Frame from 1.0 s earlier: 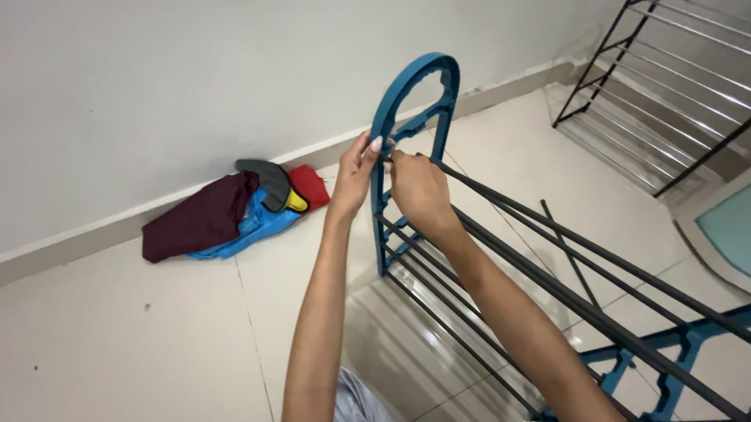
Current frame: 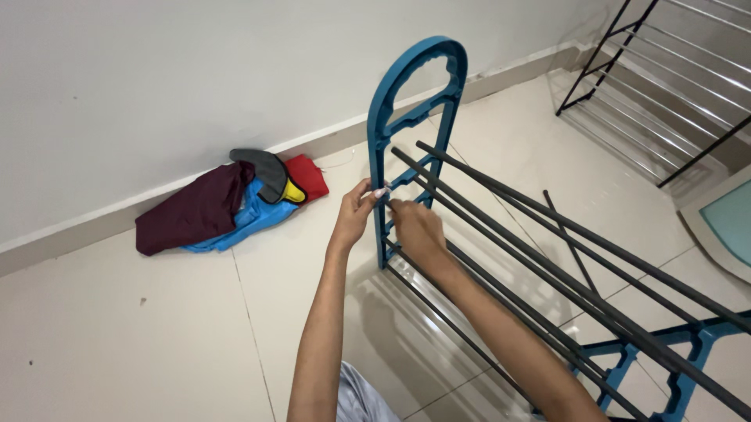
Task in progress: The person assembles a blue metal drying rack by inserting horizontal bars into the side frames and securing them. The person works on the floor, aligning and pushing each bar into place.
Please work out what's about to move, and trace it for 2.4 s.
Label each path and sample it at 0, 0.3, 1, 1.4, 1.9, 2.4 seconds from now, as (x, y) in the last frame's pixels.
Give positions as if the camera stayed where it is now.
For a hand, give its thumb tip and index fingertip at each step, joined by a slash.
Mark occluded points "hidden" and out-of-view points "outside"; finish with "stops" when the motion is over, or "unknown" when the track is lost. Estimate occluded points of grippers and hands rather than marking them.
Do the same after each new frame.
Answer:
dark metal rack bar: (518, 314) (518, 315) (517, 315) (516, 313) (458, 265) (458, 265)
left hand: (381, 191)/(386, 185) (381, 191)/(386, 184) (383, 191)/(389, 185) (384, 194)/(389, 186) (364, 150)/(368, 127) (377, 130)/(382, 120)
right hand: (394, 213)/(393, 214) (392, 216)/(389, 209) (389, 211)/(388, 213) (389, 212)/(390, 216) (413, 168)/(423, 158) (404, 161)/(409, 163)

